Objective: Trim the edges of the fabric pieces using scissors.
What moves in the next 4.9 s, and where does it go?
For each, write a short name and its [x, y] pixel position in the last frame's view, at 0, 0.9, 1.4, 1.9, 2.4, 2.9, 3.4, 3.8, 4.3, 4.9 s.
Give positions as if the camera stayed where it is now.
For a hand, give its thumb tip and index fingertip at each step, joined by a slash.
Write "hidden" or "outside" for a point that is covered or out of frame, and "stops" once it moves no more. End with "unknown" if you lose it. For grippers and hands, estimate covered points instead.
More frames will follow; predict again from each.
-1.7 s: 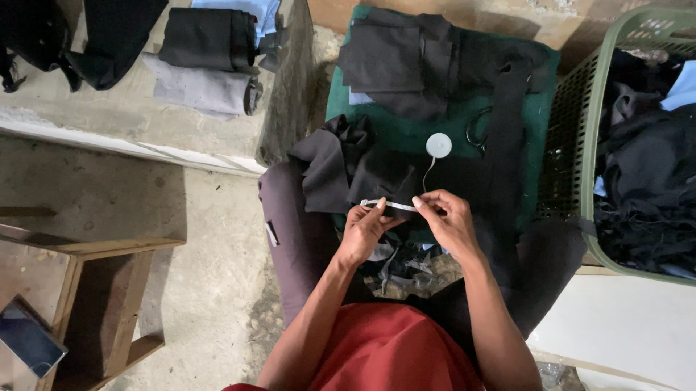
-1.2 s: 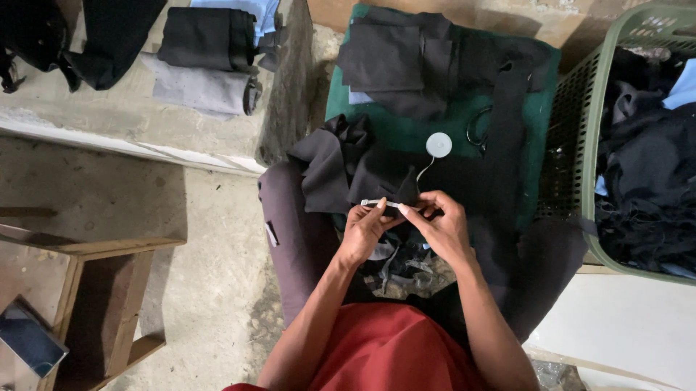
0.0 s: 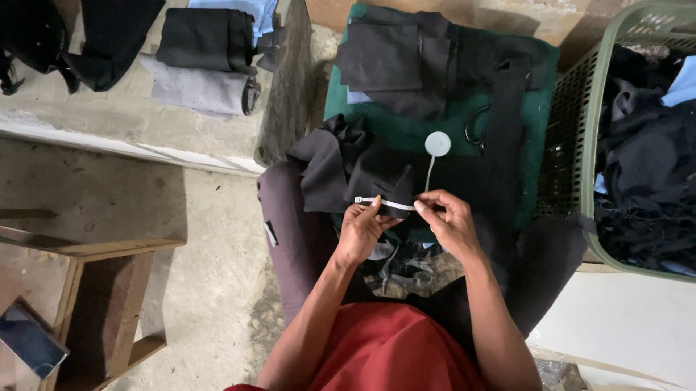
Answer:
dark grey fabric piece: [382, 182] [381, 182] [381, 183] [381, 187] [381, 186] [392, 186] [395, 187] [398, 187] [400, 202] [415, 212]
left hand: [381, 199]/[387, 213] [379, 201]/[385, 209] [389, 202]/[389, 206] [396, 208]/[391, 212] [404, 213]/[396, 215] [417, 216]/[411, 207] [415, 212]/[415, 214] [406, 204]/[415, 228] [412, 246]/[397, 160] [426, 227]/[418, 227]
right hand: [415, 204]/[416, 198] [412, 208]/[415, 195] [409, 211]/[414, 196] [438, 190]/[441, 183] [428, 181]/[428, 177] [421, 179]/[428, 165] [438, 170]/[432, 165] [437, 168]/[429, 164] [422, 191]/[414, 187] [467, 128]/[466, 130]

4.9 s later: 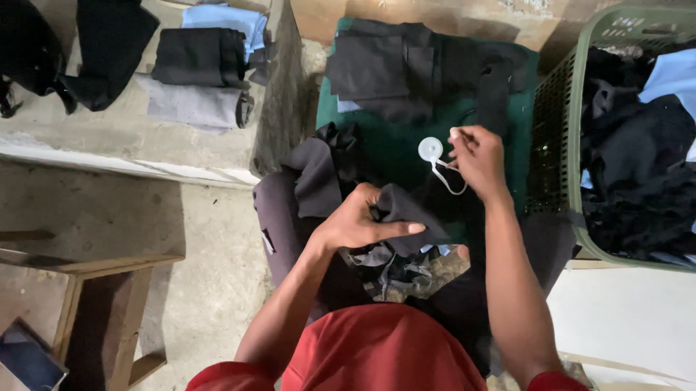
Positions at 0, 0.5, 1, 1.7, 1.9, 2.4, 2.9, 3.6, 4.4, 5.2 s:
dark grey fabric piece: [406, 214] [394, 214] [404, 207] [387, 200] [380, 199] [380, 199] [388, 200] [390, 209] [388, 214] [385, 210]
black-handled scissors: hidden hidden [468, 113] [448, 130] [446, 133] [481, 200] [471, 267] [458, 260] [455, 264] [451, 277]
left hand: [416, 228]/[409, 228] [394, 207]/[397, 205] [397, 198]/[395, 196] [384, 190]/[384, 194] [378, 186]/[379, 189] [379, 182]/[384, 184] [401, 184]/[410, 168] [410, 223]/[426, 187] [405, 236]/[430, 189] [406, 234]/[433, 205]
right hand: [453, 132]/[453, 134] [454, 122]/[482, 116] [450, 121]/[459, 128] [440, 127]/[471, 120] [438, 128]/[465, 128] [455, 216]/[462, 192] [521, 289]/[441, 270] [495, 275]/[427, 268] [489, 291]/[427, 274] [450, 315]/[429, 266]

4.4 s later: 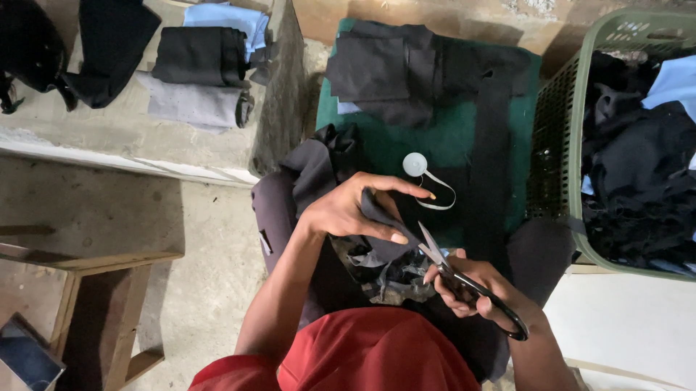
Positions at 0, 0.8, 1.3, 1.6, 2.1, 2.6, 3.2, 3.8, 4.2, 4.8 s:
left hand: [403, 245]/[429, 198] [403, 244]/[432, 214] [399, 246]/[430, 209] [398, 245]/[429, 208] [397, 246]/[429, 204] [396, 246]/[429, 204] [403, 254]/[440, 206] [408, 263]/[446, 217] stops
right hand: [488, 304]/[426, 282] [448, 327]/[428, 274] [442, 310]/[439, 296] [446, 309]/[440, 295] [445, 299]/[435, 289] [446, 308]/[430, 278] [472, 317]/[416, 280] [461, 302]/[418, 280] [462, 308]/[420, 284] [439, 291]/[421, 287]

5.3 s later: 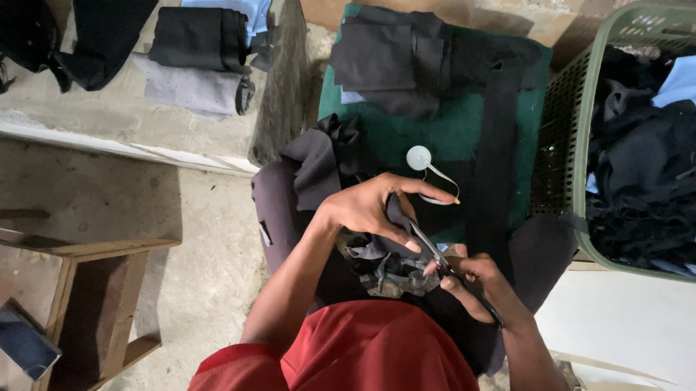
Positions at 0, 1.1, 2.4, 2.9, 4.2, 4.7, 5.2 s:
dark grey fabric piece: [400, 220] [398, 221] [398, 215] [395, 218] [406, 211] [414, 207] [412, 203]
black-handled scissors: [447, 268] [457, 272] [453, 267] [451, 270] [463, 216] [476, 196] [464, 200]
left hand: [416, 252]/[454, 202] [410, 233]/[435, 189] [410, 227]/[421, 213] [407, 237]/[418, 225] [422, 197]/[426, 174] [399, 224]/[412, 191] [404, 184]/[407, 183]
right hand: [439, 282]/[426, 276] [494, 317]/[422, 269] [459, 304]/[422, 260] [451, 302]/[419, 268] [426, 222]/[449, 203] [450, 192]/[457, 186] [445, 196]/[449, 190]

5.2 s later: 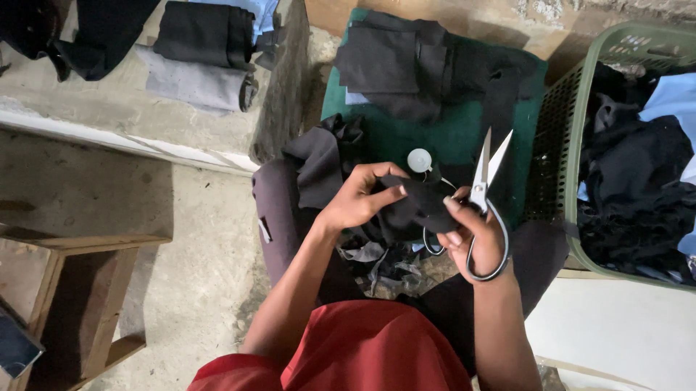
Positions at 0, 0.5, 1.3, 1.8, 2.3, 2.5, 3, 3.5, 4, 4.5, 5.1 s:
dark grey fabric piece: [415, 207] [407, 213] [404, 216] [386, 205] [393, 207] [396, 208] [395, 207] [403, 208] [409, 214] [416, 225] [418, 227]
black-handled scissors: [477, 203] [472, 216] [462, 217] [474, 179] [459, 181] [465, 176] stops
left hand: [409, 188]/[412, 188] [410, 189]/[420, 196] [415, 192]/[412, 204] [392, 173]/[395, 178] [393, 174]/[401, 178] [397, 175]/[405, 178] [397, 178]/[401, 181] [395, 182]/[400, 184] [401, 189]/[412, 181] [418, 223]/[418, 211] [413, 215]/[417, 203]
right hand: [448, 201]/[452, 196] [434, 221]/[453, 207] [429, 218]/[447, 205] [462, 174]/[476, 174] [450, 183]/[476, 174] [433, 195]/[442, 183] [403, 215]/[424, 197] [424, 213]/[442, 205] [431, 227]/[443, 216] [444, 230]/[442, 223] [447, 232]/[449, 227]

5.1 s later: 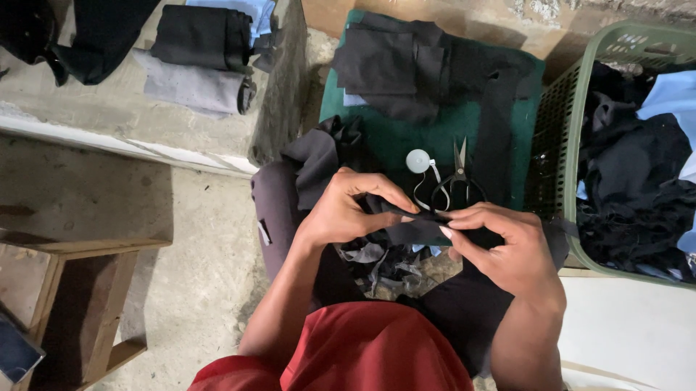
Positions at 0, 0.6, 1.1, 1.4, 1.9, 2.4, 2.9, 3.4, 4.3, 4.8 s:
dark grey fabric piece: [416, 227] [417, 223] [413, 221] [412, 223] [412, 222] [413, 223] [406, 222] [401, 215] [395, 197] [401, 194]
black-handled scissors: [459, 178] [459, 178] [459, 178] [459, 178] [459, 178] [459, 178] [459, 177] [460, 179] [470, 195] [457, 223]
left hand: [411, 215]/[415, 203] [410, 221]/[415, 189] [419, 220]/[418, 209] [417, 218]/[419, 209] [415, 222]/[419, 211] [409, 218]/[413, 210] [410, 220]/[417, 213] [410, 204]/[422, 196] [393, 169]/[400, 166] [393, 165]/[400, 165]
right hand: [446, 232]/[448, 227] [446, 229]/[451, 219] [439, 222]/[442, 215] [425, 227]/[438, 199] [429, 224]/[438, 212] [438, 230]/[448, 225] [445, 194]/[462, 188] [448, 198]/[464, 180] [463, 196]/[469, 196] [470, 231]/[451, 218]

